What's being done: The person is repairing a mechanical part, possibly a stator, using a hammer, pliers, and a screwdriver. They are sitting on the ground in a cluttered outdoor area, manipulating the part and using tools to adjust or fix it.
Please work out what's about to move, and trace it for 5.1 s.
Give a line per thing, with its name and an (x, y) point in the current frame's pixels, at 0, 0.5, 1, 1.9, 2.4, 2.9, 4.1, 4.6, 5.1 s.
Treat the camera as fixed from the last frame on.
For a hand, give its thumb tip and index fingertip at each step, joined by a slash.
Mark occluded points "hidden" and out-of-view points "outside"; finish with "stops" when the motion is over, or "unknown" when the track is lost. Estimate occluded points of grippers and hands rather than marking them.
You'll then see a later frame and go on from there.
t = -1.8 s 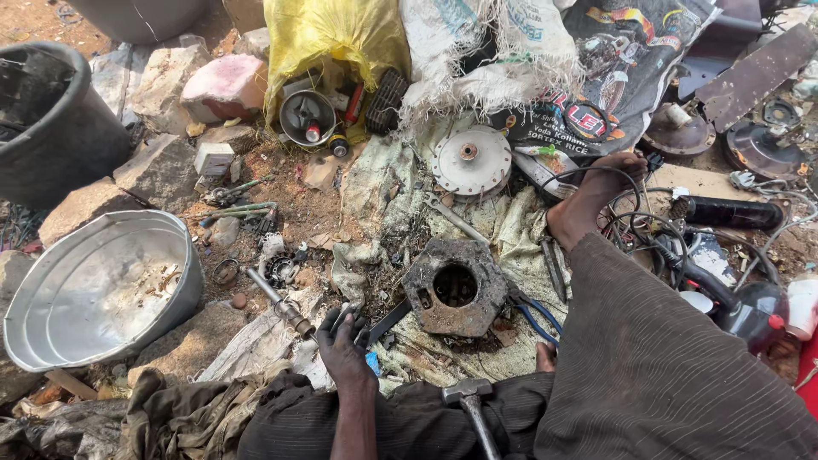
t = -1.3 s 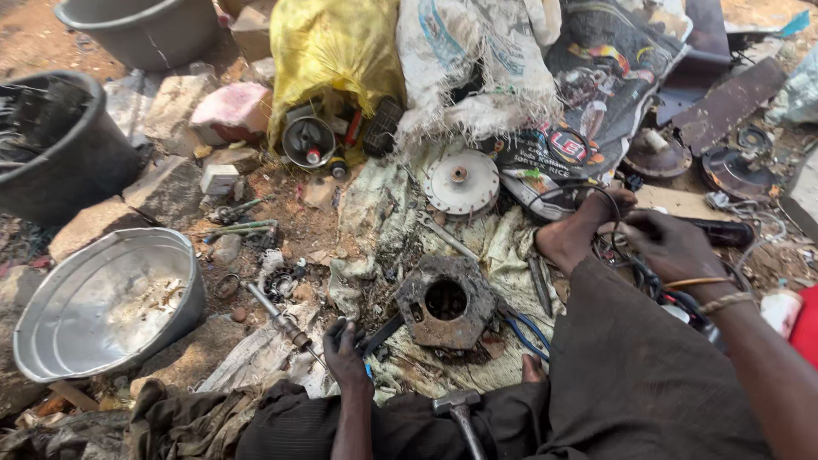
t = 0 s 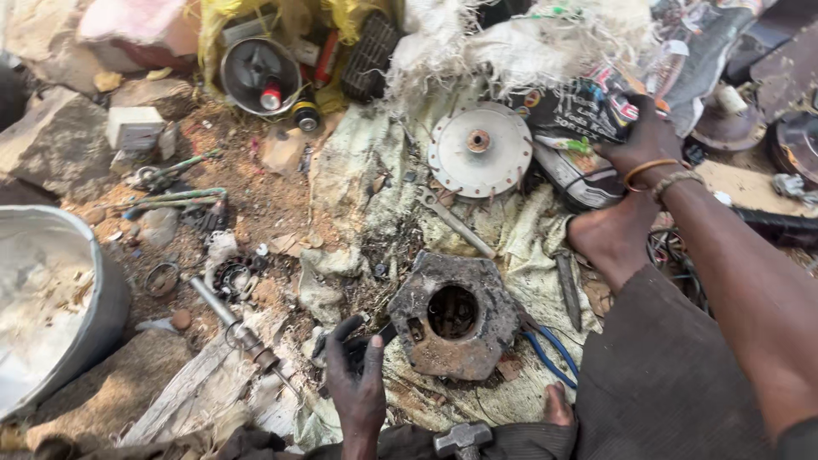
silver wheel hub with cut spokes: (479, 149) (479, 149) (479, 149) (479, 149) (479, 149) (479, 149) (499, 293) (473, 315) (473, 315)
long silver metal lever: (456, 225) (456, 225) (456, 225) (456, 225) (456, 225) (456, 225) (350, 288) (394, 283) (315, 388)
small rusty ring: (478, 141) (478, 141) (478, 141) (478, 141) (478, 141) (478, 141) (506, 286) (470, 320) (470, 320)
left hand: (377, 339)/(356, 321) (370, 334)/(347, 318) (341, 331)/(322, 315) (288, 362)/(271, 347) (316, 325)/(303, 310) (317, 313)/(303, 301) (314, 307)/(300, 294) (367, 310)/(376, 300) (356, 343)/(347, 337)
right hand: (598, 148)/(637, 94) (555, 365)/(529, 305) unknown

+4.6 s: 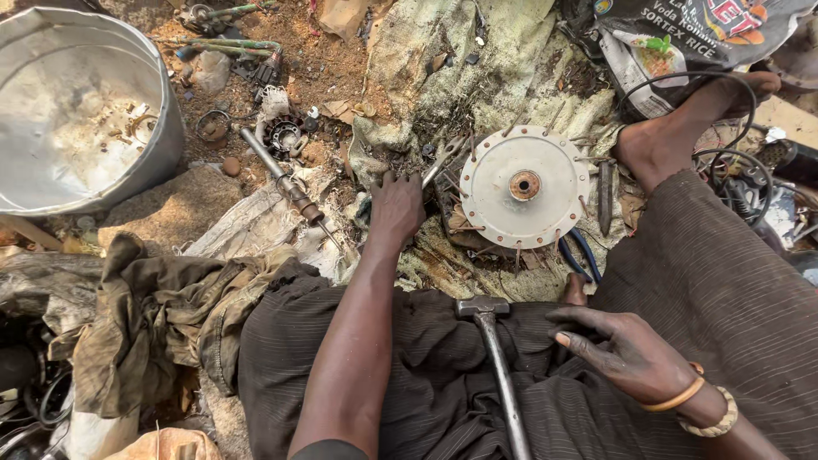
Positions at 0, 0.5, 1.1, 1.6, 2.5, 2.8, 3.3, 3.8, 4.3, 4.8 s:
long silver metal lever: (435, 169) (356, 239) stops
small rusty ring: (524, 185) (524, 185) (524, 185) (525, 187) (527, 187) (528, 189) (522, 196) (516, 233) hidden hidden
left hand: (402, 194)/(411, 188) (392, 216)/(383, 211) (475, 224)/(445, 227) (535, 204)/(517, 174) (523, 211)/(510, 180) (511, 214)/(522, 177) (512, 205)/(495, 199) (520, 235)/(514, 213) (133, 195)/(155, 173) (452, 186)/(434, 172)
right hand: (553, 337)/(547, 311) (545, 340)/(541, 306) (555, 270)/(557, 249) (530, 280)/(532, 259) (540, 268)/(584, 216) (521, 272)/(574, 210) (521, 273)/(564, 214) (560, 256)/(560, 241) (573, 239)/(570, 234) (621, 237)/(634, 218)

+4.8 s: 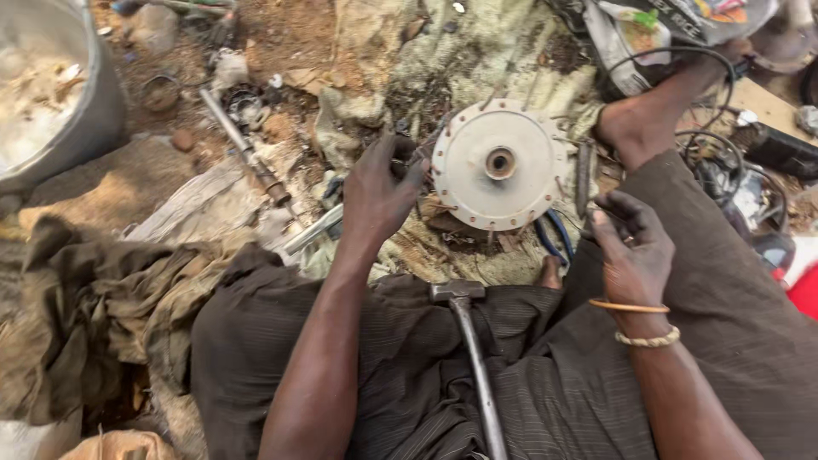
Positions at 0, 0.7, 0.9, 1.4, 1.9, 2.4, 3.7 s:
left hand: (428, 165)/(409, 149) (434, 183)/(418, 174) (419, 179)/(410, 170) (284, 135)/(283, 134) (337, 166)/(330, 156) (322, 174)/(310, 170) (313, 188)/(306, 178)
right hand: (598, 218)/(611, 199) (529, 231)/(548, 194) (536, 233)/(555, 196) (606, 201)/(610, 189) outside (529, 385)/(532, 357) (581, 344)/(637, 329)

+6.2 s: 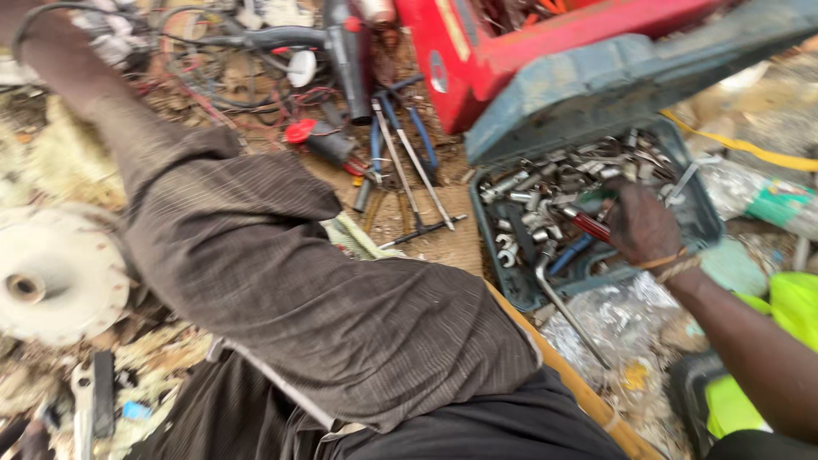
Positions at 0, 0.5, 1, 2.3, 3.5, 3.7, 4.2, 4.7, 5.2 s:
silver wheel hub with cut spokes: (54, 273) (54, 273) (54, 273) (54, 273) (54, 273) (54, 273) (54, 273) (54, 268) (86, 249)
yellow-handled pliers: (387, 211) (387, 211) (387, 211) (387, 211) (383, 200) (399, 191) (471, 174) (250, 230) outside
right hand: (609, 205)/(607, 185) (576, 216)/(575, 202) (485, 213)/(494, 187) (418, 254)/(409, 241) (393, 225)/(396, 181) (403, 208)/(406, 187) (468, 122)/(460, 120) (344, 215)/(302, 162) (132, 186)/(60, 201)

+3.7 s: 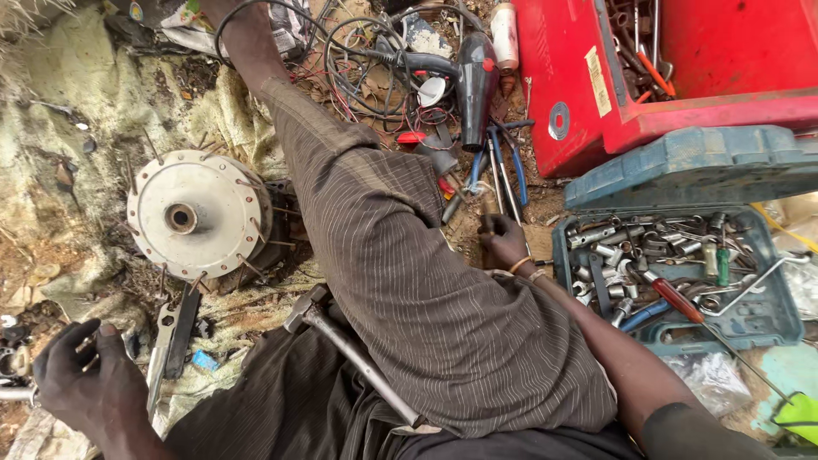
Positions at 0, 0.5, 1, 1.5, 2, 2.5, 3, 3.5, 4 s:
silver wheel hub with cut spokes: (196, 215) (196, 215) (192, 208) (213, 199) (205, 202) (200, 202) (189, 204) (203, 198) (210, 200)
yellow-handled pliers: (487, 217) (577, 212) (418, 200) (216, 170) (200, 172) (202, 169) (219, 162) (233, 156) (225, 164)
left hand: (110, 339)/(104, 334) (138, 302)/(126, 297) (211, 252)/(160, 240) (269, 244)/(172, 219) (269, 245)/(168, 218) (271, 243)/(167, 213) (265, 238)/(171, 211) (275, 241)/(186, 213) (278, 240)/(186, 214)
right hand: (475, 236)/(481, 217) (567, 170)/(558, 167) (462, 223)/(426, 168) (284, 152)/(220, 150) (274, 138)/(207, 140) (268, 119)/(194, 129) (301, 139)/(217, 130) (296, 131)/(233, 127) (280, 150)/(220, 138)

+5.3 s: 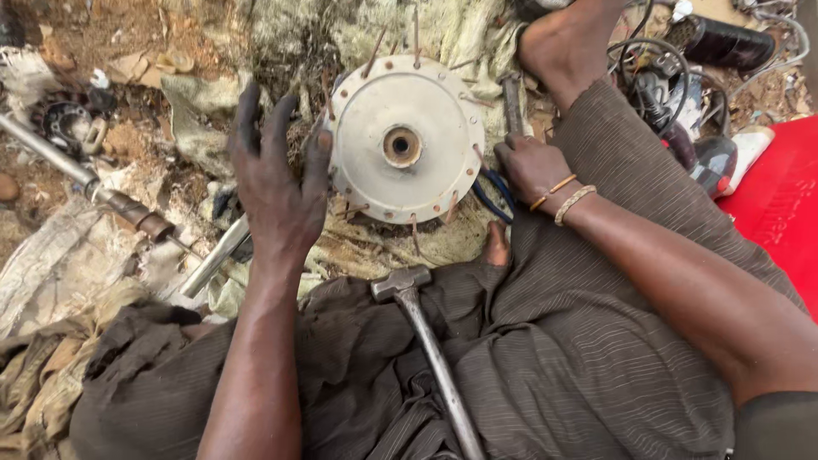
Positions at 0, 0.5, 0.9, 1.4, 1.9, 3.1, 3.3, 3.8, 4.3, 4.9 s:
dark steel chisel: (514, 110) (514, 110) (514, 110) (514, 110) (514, 110) hidden hidden (518, 118) (480, 197) (465, 198)
thin dark wire: hidden hidden (637, 130) outside hidden hidden hidden hidden hidden hidden
left hand: (326, 139)/(290, 102) (319, 127)/(286, 91) (293, 112)/(261, 74) (239, 114)/(221, 86) (213, 120)/(204, 95) (265, 119)/(250, 89) (258, 121)/(247, 92) (304, 117)/(285, 90) (466, 196)/(474, 164) (460, 190)/(471, 171)
right hand: (507, 168)/(503, 154) (518, 163)/(515, 147) (714, 90)/(711, 81) outside outside (528, 111)/(522, 113) (472, 111)/(478, 116) (515, 96)/(513, 94) (500, 230)/(498, 186) (483, 236)/(510, 215)

